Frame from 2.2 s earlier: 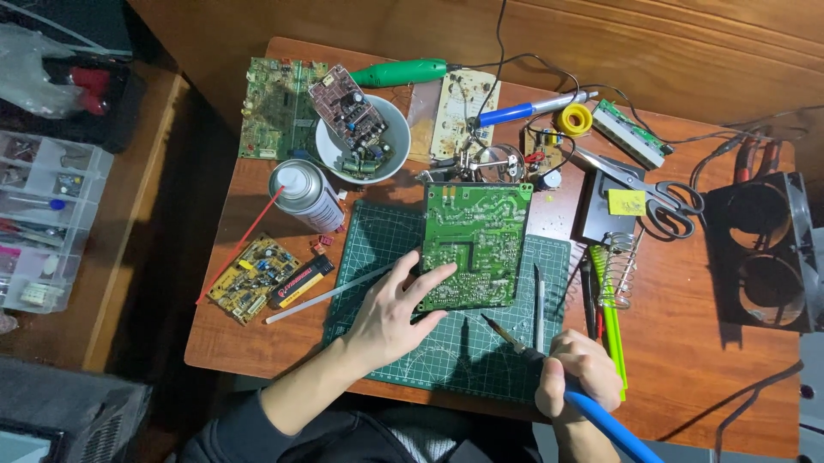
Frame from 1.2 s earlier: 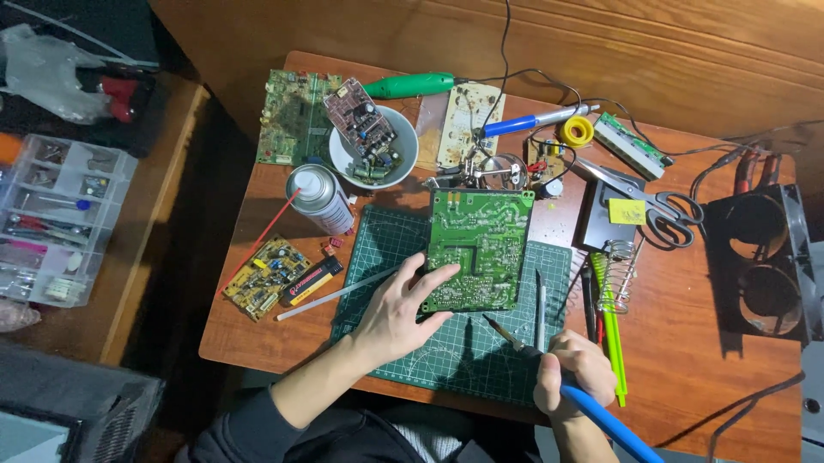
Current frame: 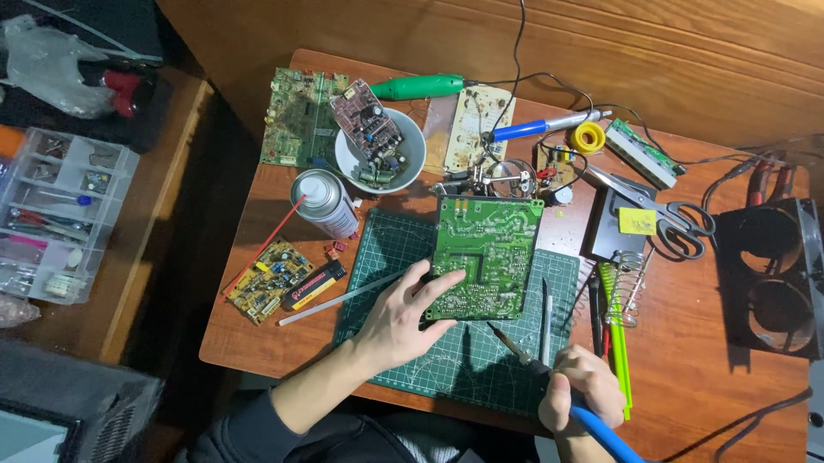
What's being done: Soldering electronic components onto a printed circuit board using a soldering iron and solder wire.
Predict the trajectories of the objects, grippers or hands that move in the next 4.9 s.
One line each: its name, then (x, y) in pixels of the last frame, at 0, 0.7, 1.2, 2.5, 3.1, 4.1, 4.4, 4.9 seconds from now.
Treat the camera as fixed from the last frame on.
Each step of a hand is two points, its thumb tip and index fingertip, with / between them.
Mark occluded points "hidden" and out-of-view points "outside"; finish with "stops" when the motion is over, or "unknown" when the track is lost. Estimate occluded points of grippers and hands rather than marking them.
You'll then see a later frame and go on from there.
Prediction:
blue-handled soldering iron with black collar: (563, 392) (534, 382) (532, 378) (541, 386) stops
right hand: (560, 374)/(557, 387) (525, 355)/(519, 366) (519, 352)/(517, 364) (531, 358)/(528, 370) (530, 359)/(528, 373) (520, 360)/(520, 377) stops

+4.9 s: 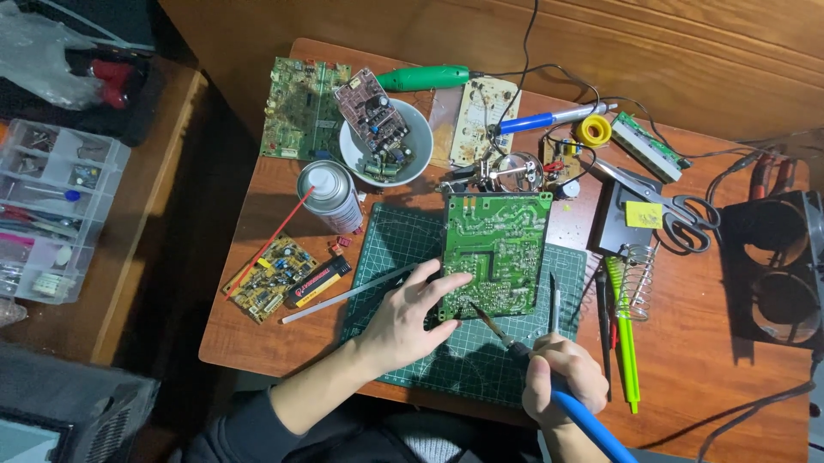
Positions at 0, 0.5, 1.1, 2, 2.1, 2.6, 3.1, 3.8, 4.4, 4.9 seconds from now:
blue-handled soldering iron with black collar: (550, 381) (537, 379) (543, 377) (543, 377) (543, 377) (542, 377) (541, 377) (543, 377) (530, 383) (528, 385)
right hand: (539, 359)/(535, 370) (517, 361)/(515, 358) (527, 354)/(524, 352) (530, 354)/(524, 351) (528, 352)/(523, 353) (526, 352)/(521, 354) (525, 353)/(520, 351) (529, 355)/(523, 351) (511, 361)/(507, 361) (511, 362)/(508, 365)

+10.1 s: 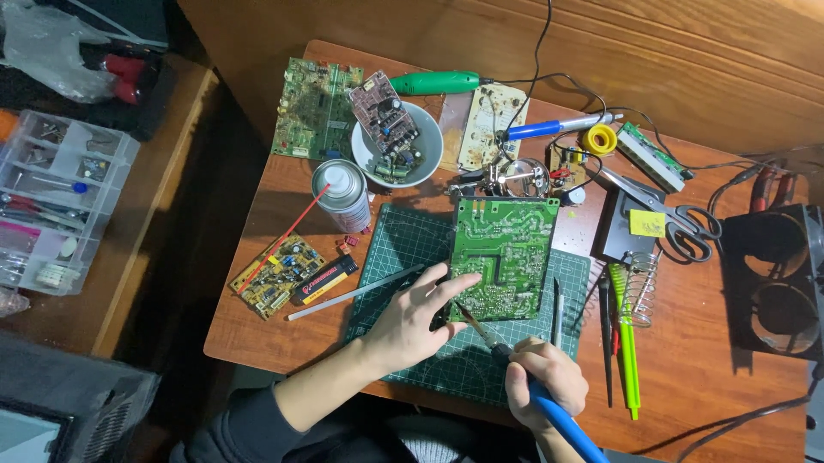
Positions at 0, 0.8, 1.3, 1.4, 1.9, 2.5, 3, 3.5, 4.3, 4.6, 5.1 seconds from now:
blue-handled soldering iron with black collar: (530, 383) (530, 383) (529, 382) (532, 384) (536, 383) (557, 381) (563, 380) (571, 381) (571, 373) (571, 387) (583, 393)
left hand: (457, 325)/(472, 278) (458, 327)/(472, 278) (458, 328)/(472, 277) (458, 326)/(472, 277) (462, 329)/(470, 271) (461, 327)/(467, 265) stops
right hand: (513, 363)/(508, 363) (510, 359)/(506, 361) (511, 361)/(506, 363) (515, 362)/(511, 364) (519, 365)/(515, 362) (550, 376)/(544, 361) (555, 375)/(550, 359) (570, 373)/(557, 359) (552, 341)/(560, 349) (563, 362)/(564, 366) (580, 370)/(577, 375)

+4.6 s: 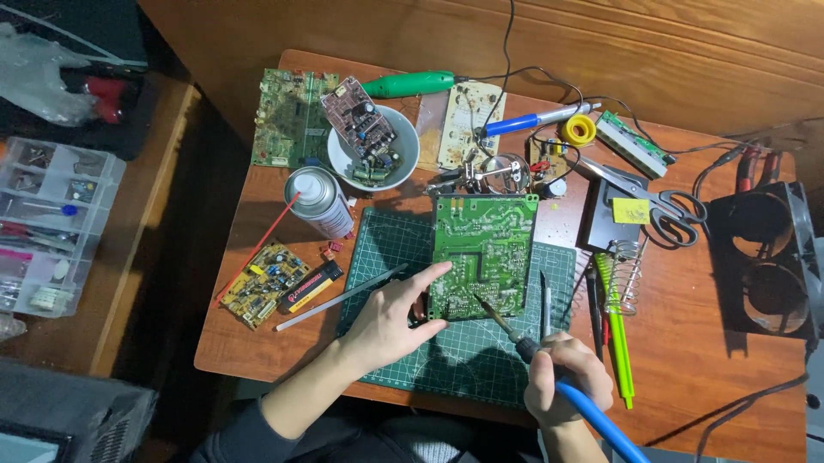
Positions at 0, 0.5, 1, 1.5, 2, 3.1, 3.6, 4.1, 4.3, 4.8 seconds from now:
blue-handled soldering iron with black collar: (555, 379) (566, 385) (584, 390) (594, 382) (589, 388) (586, 384) stops
right hand: (545, 355)/(547, 359) (561, 362)/(560, 368) (580, 363)/(577, 376) (588, 353)/(584, 365) (576, 356)/(576, 365) (575, 351)/(572, 359) (565, 350)/(564, 356) (563, 345)/(560, 356) (563, 346)/(562, 355) (569, 351)/(567, 357)

